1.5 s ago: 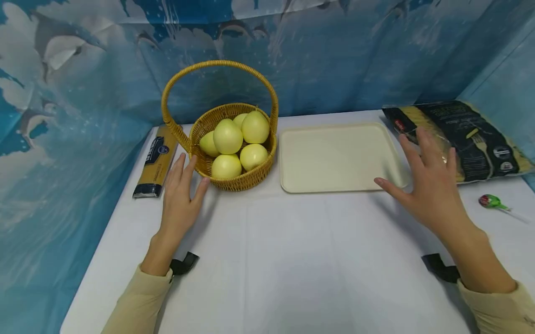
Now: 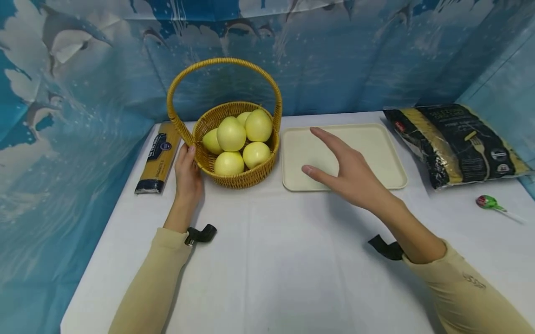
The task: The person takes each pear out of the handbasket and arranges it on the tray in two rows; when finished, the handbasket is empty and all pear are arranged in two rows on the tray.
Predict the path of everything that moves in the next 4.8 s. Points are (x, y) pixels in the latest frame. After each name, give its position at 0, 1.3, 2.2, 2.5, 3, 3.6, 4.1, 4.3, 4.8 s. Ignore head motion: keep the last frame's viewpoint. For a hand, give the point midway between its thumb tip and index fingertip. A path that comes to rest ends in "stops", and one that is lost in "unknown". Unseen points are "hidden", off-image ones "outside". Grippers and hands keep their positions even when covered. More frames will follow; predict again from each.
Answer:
yellow-green pear: (231, 135) (231, 135) (230, 134) (229, 133) (229, 133) (260, 137) (288, 117) (297, 115) (298, 133)
right hand: (317, 149) (244, 120) (234, 128) (233, 129) (236, 131) (267, 132) (297, 113) (307, 110) (307, 128)

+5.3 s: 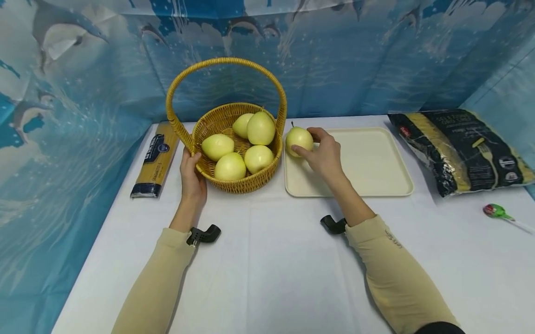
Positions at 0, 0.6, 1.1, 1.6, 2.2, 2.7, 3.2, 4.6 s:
yellow-green pear: (261, 128) (261, 128) (261, 128) (261, 128) (261, 128) (261, 128) (258, 127) (249, 133)
right hand: (308, 138) (306, 142) (308, 142) (305, 128) (285, 131) (270, 132) (263, 124) (256, 127)

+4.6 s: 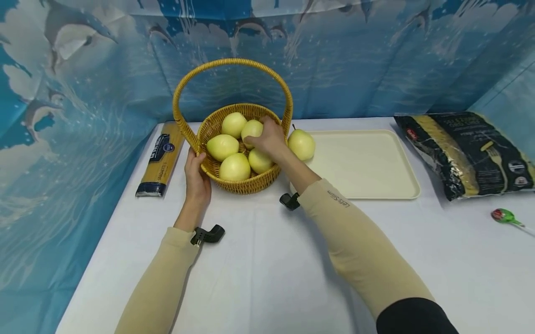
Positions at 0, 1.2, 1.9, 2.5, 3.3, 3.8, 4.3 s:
yellow-green pear: (254, 134) (274, 140) (320, 118) (343, 134) (342, 141) stops
right hand: (261, 128) (279, 137) (327, 114) (349, 129) (349, 136) (350, 126) (334, 116)

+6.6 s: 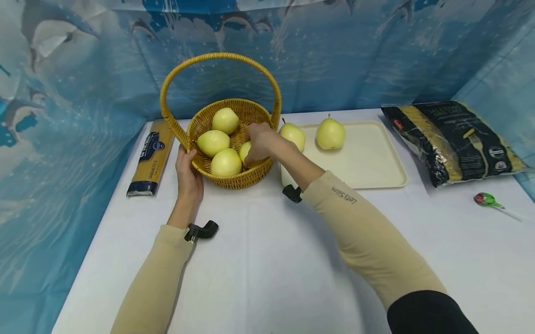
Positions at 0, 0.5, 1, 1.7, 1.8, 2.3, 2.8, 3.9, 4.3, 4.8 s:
yellow-green pear: (249, 153) (247, 147) (253, 143) (284, 140) (290, 138) (345, 115) (379, 123) (377, 136) stops
right hand: (254, 152) (249, 144) (254, 139) (288, 135) (296, 131) (350, 108) (383, 111) (384, 119) (387, 113) (362, 103)

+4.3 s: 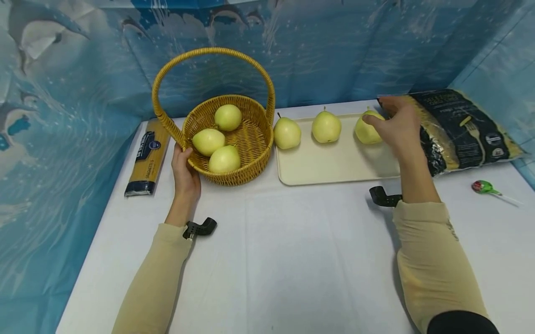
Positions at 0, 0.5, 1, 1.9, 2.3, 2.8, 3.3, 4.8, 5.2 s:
yellow-green pear: (224, 160) (224, 160) (224, 160) (224, 160) (224, 160) (223, 160) (221, 158) (222, 147) (238, 143)
right hand: (382, 104) (356, 95) (325, 106) (258, 134) (243, 144) (233, 151) (227, 158) (231, 143) (248, 138)

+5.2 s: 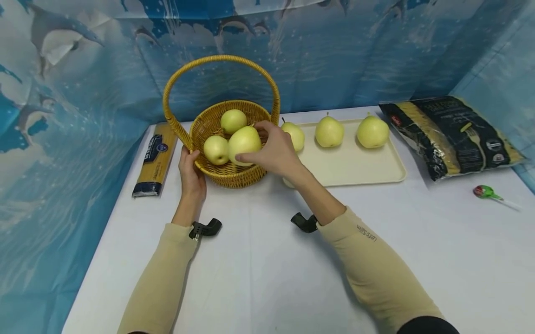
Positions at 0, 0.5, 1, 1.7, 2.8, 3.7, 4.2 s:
yellow-green pear: (244, 146) (269, 146) (291, 162) (295, 168) stops
right hand: (254, 141) (280, 140) (301, 156) (305, 162) (304, 140) (246, 136) (224, 139)

